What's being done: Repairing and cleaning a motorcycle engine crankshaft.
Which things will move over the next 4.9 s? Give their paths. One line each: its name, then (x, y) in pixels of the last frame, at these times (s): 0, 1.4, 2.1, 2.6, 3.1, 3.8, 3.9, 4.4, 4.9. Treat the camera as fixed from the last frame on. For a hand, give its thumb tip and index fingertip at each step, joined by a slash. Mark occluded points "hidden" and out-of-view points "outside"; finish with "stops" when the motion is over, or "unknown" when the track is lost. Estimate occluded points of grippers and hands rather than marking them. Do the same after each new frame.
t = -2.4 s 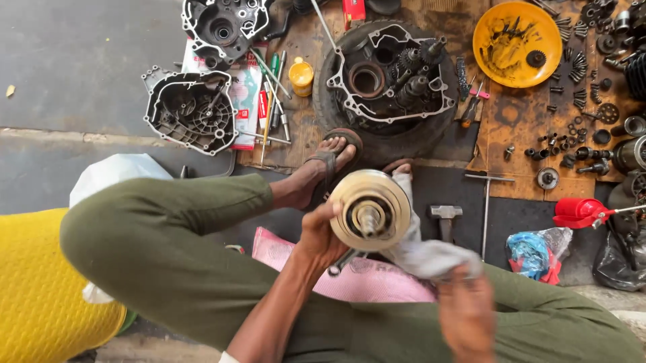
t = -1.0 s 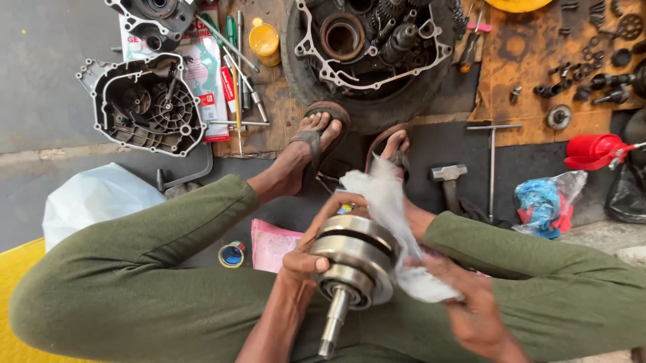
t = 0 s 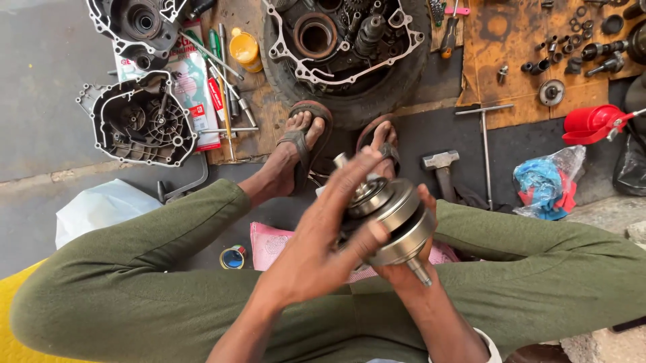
steel crankshaft with connecting rod: (386, 222) (385, 204) (413, 208) (407, 211) (377, 225) (385, 226) (388, 228) (367, 215) (353, 219)
grey-white cleaning rag: hidden (336, 160) (341, 191) (337, 185) (321, 205) (333, 203) (345, 202) (387, 171) (385, 182)
left hand: (388, 241)/(370, 156) (403, 241)/(357, 172) (402, 265)/(354, 207) (400, 261)/(356, 203) (380, 266)/(343, 209) (350, 261)/(296, 201) (363, 241)/(325, 185) (328, 184)/(359, 169) (324, 185)/(349, 178)
right hand: (423, 189)/(386, 181) (423, 177)/(396, 172) (406, 204)/(379, 189) (412, 192)/(376, 186) (422, 186)/(370, 189) (439, 194)/(382, 192) (441, 193)/(385, 190) (409, 173)/(383, 164) (389, 175)/(395, 185)

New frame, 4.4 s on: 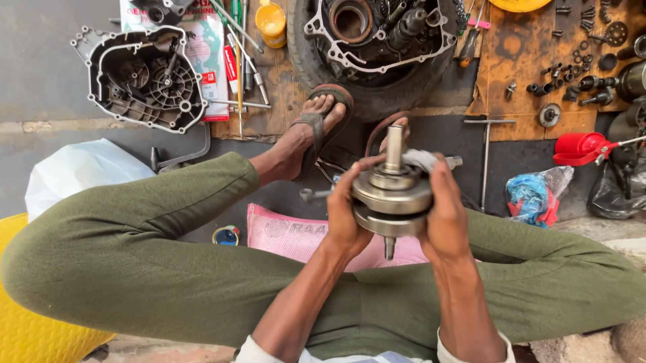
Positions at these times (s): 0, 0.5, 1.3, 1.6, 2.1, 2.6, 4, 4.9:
steel crankshaft with connecting rod: (392, 203) (375, 206) (377, 220) (360, 214) (380, 216) (399, 204) (378, 199) (386, 199)
grey-white cleaning rag: (419, 160) (418, 170) (398, 182) (389, 167) (392, 212) (460, 199) (428, 207) (447, 204)
left hand: (355, 166)/(388, 155) (348, 167)/(376, 163) (373, 173)/(385, 178) (337, 177)/(355, 174) (364, 174)/(392, 176) (381, 196)/(404, 194) (364, 162)/(402, 162) (368, 160)/(404, 158)
right hand: (443, 165)/(415, 152) (427, 162)/(426, 176) (332, 230)/(335, 202) (318, 229)/(327, 204) (381, 278)/(360, 251) (355, 255)/(368, 233) (402, 242)/(410, 226) (427, 227)/(438, 217)

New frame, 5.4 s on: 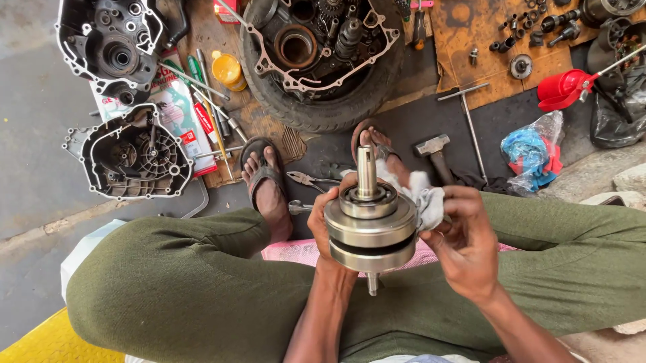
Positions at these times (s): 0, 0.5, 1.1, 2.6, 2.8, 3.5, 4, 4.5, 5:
steel crankshaft with connecting rod: (369, 229) (354, 229) (357, 215) (344, 227) (340, 235) (328, 240) (334, 244) (333, 240) (357, 250)
grey-white cleaning rag: (426, 204) (412, 209) (400, 205) (422, 210) (402, 196) (383, 199) (401, 222) (372, 188) (387, 210)
left hand: (332, 189)/(362, 177) (315, 193)/(364, 181) (319, 196)/(357, 180) (319, 203)/(358, 192) (312, 204)/(358, 193) (297, 214)/(342, 201) (307, 210)/(337, 202) (298, 212)/(345, 199) (313, 211)/(355, 202)
right hand: (419, 234)/(429, 219) (407, 271)/(389, 254) (366, 274)/(345, 241) (369, 282)/(352, 245) (403, 266)/(372, 248) (385, 258)/(372, 241) (393, 254)/(405, 244) (376, 231)/(379, 218) (393, 240)/(407, 214)

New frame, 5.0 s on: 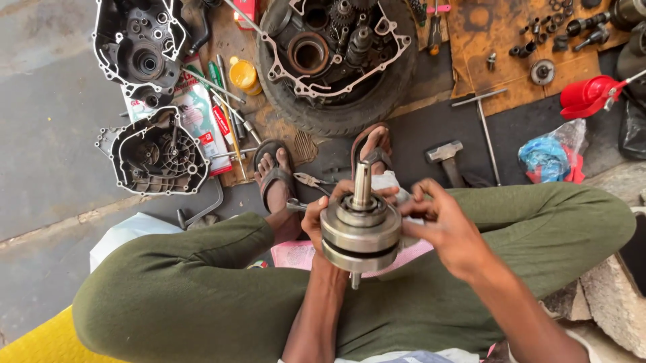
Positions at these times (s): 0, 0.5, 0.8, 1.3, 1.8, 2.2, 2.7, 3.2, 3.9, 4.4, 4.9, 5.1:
steel crankshaft with connecting rod: (361, 233) (360, 231) (362, 236) (358, 232) (352, 218) (346, 220) (354, 219) (360, 222) stops
grey-white cleaning rag: (394, 197) (407, 217) (414, 234) (416, 263) (386, 219) (465, 207) (492, 227) (439, 198) (411, 213) (437, 212) (426, 240) (428, 240)
left hand: (322, 195)/(361, 187) (317, 197)/(356, 182) (323, 199)/(365, 194) (326, 194)/(369, 191) (320, 196)/(363, 188) (316, 194)/(366, 188) (321, 192)/(361, 178) (327, 191)/(379, 181) (329, 191)/(356, 179) (333, 192)/(381, 190) (337, 190)/(388, 187) (337, 190)/(383, 182)
right hand: (398, 226)/(413, 202) (404, 255)/(426, 233) (405, 239)/(404, 219) (449, 270)/(460, 268) (357, 267)/(354, 251) (485, 211)/(491, 187) (527, 203)/(546, 188) (464, 217)/(479, 193) (411, 237)/(415, 208) (457, 224)/(451, 218) (427, 224)/(426, 218) (420, 259)/(417, 227)

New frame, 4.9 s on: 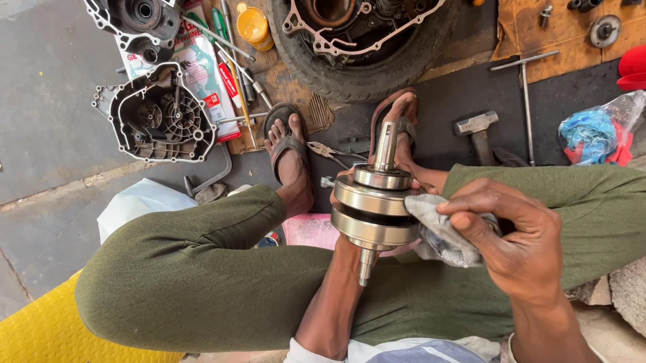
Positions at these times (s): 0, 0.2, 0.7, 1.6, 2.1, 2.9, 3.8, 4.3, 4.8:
steel crankshaft with connecting rod: (376, 210) (378, 208) (393, 209) (397, 215) (395, 216) (391, 215) (390, 216) (396, 219) (395, 219)
grey-white cleaning rag: (449, 232) (453, 236) (456, 226) (452, 236) (453, 234) (454, 229) (451, 231) (454, 243) (445, 250)
left hand: (351, 169)/(408, 168) (350, 169)/(403, 163) (352, 171)/(388, 166) (352, 174)/(391, 168) (352, 173)/(391, 167) (356, 167)/(388, 166) (353, 169)/(386, 166) (363, 172)/(389, 171) (380, 188)/(385, 183)
right hand: (452, 215)/(451, 208) (442, 257)/(442, 220) (439, 241)/(450, 225) (437, 250)/(428, 226) (436, 251)/(425, 228) (444, 248)/(435, 227) (438, 249)/(432, 229) (438, 249)/(426, 231) (433, 252)/(418, 229)

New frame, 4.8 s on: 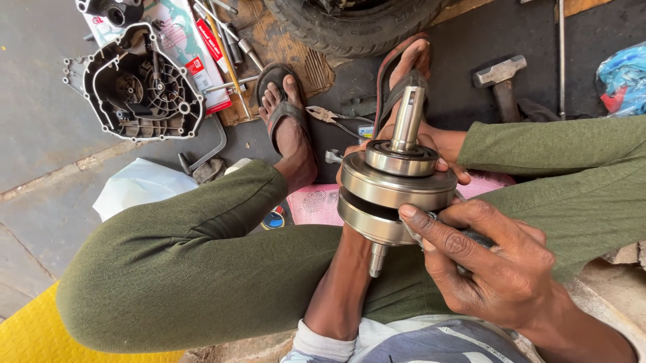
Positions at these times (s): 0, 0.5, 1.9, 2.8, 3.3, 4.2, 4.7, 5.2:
steel crankshaft with connecting rod: (396, 193) (398, 191) (397, 189) (397, 193) (394, 194) (383, 197) (391, 202) (398, 189)
grey-white cleaning rag: (444, 230) (436, 227) (456, 216) (460, 213) (463, 204) (511, 192) (462, 220) (351, 228)
left hand: (378, 160)/(384, 153) (374, 159)/(410, 153) (353, 142)/(407, 129) (350, 144)/(393, 137) (352, 142)/(391, 133) (345, 145)/(382, 142) (346, 152)/(386, 151) (350, 154)/(389, 144)
right hand: (431, 232)/(411, 209) (425, 232)/(405, 207) (436, 231)/(422, 205) (430, 236)/(411, 210) (446, 233)/(431, 208) (553, 236)/(560, 198) (455, 274)/(458, 254) (381, 270)/(361, 227)

